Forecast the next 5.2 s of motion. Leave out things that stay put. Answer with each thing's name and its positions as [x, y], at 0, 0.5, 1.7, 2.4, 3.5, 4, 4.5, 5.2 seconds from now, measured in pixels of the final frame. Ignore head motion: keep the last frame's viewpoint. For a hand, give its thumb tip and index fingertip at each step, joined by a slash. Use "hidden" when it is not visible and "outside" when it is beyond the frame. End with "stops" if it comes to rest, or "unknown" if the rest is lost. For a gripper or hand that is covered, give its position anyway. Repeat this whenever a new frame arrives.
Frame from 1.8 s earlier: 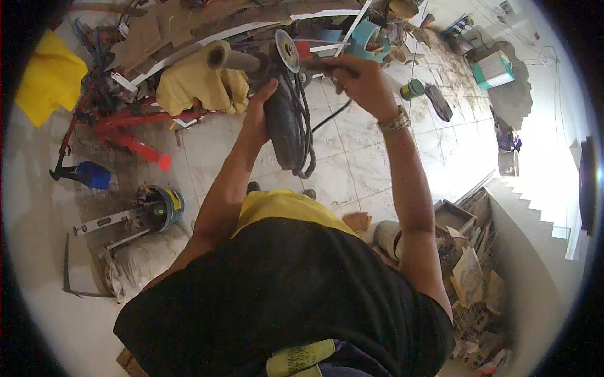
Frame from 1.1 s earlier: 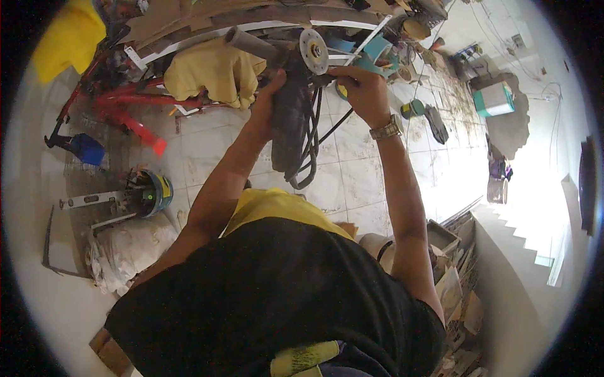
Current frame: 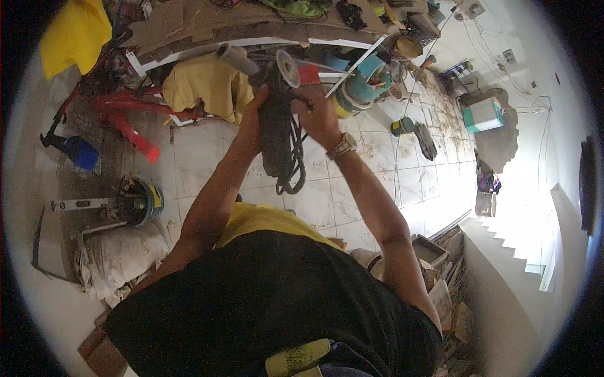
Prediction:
black angle grinder with cord: [277, 121] [268, 117] [328, 74] [317, 22] [342, 29] [310, 30] [314, 19] [357, 18]
left hand: [267, 85]/[288, 92] [253, 77]/[272, 82] [321, 50]/[329, 57] [300, 4]/[314, 6] [319, 14]/[323, 15] [302, 18]/[298, 19] [308, 10]/[308, 13] [292, 16]/[284, 10]
right hand: [291, 100]/[296, 91] [272, 88]/[280, 80] [344, 20]/[343, 14] [362, 44]/[356, 48] [339, 14]/[335, 5] outside [315, 27]/[309, 24] [358, 20]/[353, 18]

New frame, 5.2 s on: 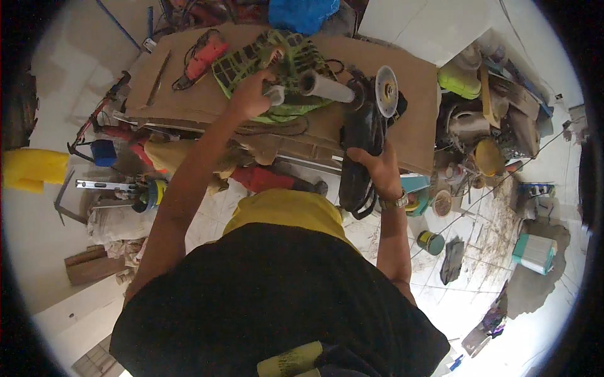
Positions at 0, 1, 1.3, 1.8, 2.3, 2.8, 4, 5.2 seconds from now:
black angle grinder with cord: [364, 137] [340, 132] [333, 137] [324, 137] [314, 144] [304, 131] hidden hidden
green patterned drawstring bag: [272, 72] [261, 82] [261, 78] [264, 79] [267, 74] [270, 73] [259, 91] [280, 71]
left hand: [272, 98]/[269, 82] [306, 98]/[296, 91] [303, 91]/[300, 89] [342, 105]/[334, 98] [304, 125]/[303, 106] [238, 107]/[233, 91] [319, 142]/[320, 125] [224, 121]/[217, 106]
right hand: [354, 149]/[363, 130] [324, 150]/[352, 143] [320, 155]/[346, 147] [317, 146]/[337, 125] [302, 104]/[302, 93] [295, 106]/[299, 98] [303, 97]/[305, 81] [284, 66]/[288, 54]

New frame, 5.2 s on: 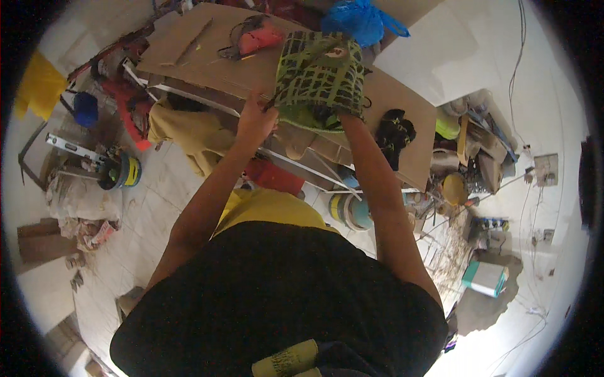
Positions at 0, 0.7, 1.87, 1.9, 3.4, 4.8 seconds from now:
green patterned drawstring bag: [319, 79] [331, 93] [316, 82] [313, 79] [304, 65] [304, 65]
left hand: [275, 105]/[268, 89] [289, 113]/[288, 111] [243, 97]/[239, 92] [236, 89]/[233, 85] [255, 263]/[261, 258] [130, 345]/[128, 342]
right hand: [330, 76]/[334, 67] [347, 98]/[351, 90] [377, 119]/[376, 119] [387, 117]/[386, 117] [315, 222]/[314, 219] [83, 259]/[82, 259]

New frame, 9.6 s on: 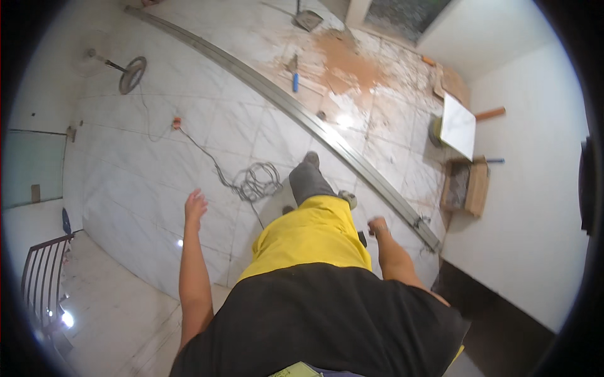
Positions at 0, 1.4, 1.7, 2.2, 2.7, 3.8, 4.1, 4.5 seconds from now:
blue-handled trowel: [294, 74] [294, 74] [294, 74] [294, 74] [294, 74] [311, 79] [313, 80] [322, 51]
long-handled gray dustpan: [308, 20] [308, 20] [308, 20] [308, 20] [308, 20] [308, 20] [315, 23] [326, 26]
left hand: [204, 198]/[201, 190] outside outside outside outside [293, 16]/[298, 16] [309, 12]/[313, 12] [322, 14]/[325, 14]
right hand: [370, 224]/[372, 226] [300, 27]/[302, 31] outside/[287, 4] outside outside [308, 82]/[306, 89] [310, 85]/[309, 90] [321, 57]/[322, 60]

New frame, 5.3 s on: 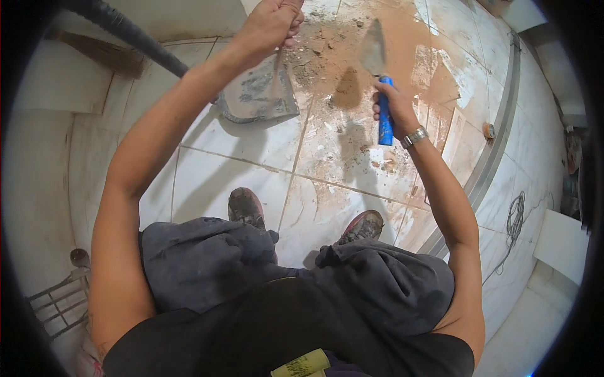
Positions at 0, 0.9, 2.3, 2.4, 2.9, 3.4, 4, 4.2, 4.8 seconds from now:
blue-handled trowel: [380, 75] [291, 91] [283, 90] [299, 89] [413, 198] [443, 160] [370, 116] [334, 104] [287, 69]
thin tile sliver: [277, 68] [261, 92] [254, 93] [259, 89] [256, 84] [256, 84] [256, 84] [256, 84] hidden
long white notched tile offcut: [454, 137] [454, 137] [454, 137] [454, 137] [454, 137] [454, 137] [335, 95] [289, 118] [265, 118]
left hand: [306, 4]/[313, 11] [256, 97]/[260, 96] [247, 96]/[251, 99] [244, 87]/[245, 88] [222, 120]/[226, 118] [257, 149]/[261, 149] [343, 117]/[342, 114] [299, 117]/[307, 116] [259, 115]/[272, 119]
right hand: [375, 83]/[375, 86] [303, 113]/[311, 105] [301, 118]/[307, 109] [313, 118]/[319, 108] [409, 198]/[414, 199] [425, 171]/[440, 174] [344, 144]/[351, 144] [316, 139]/[325, 139] [303, 89]/[310, 79]

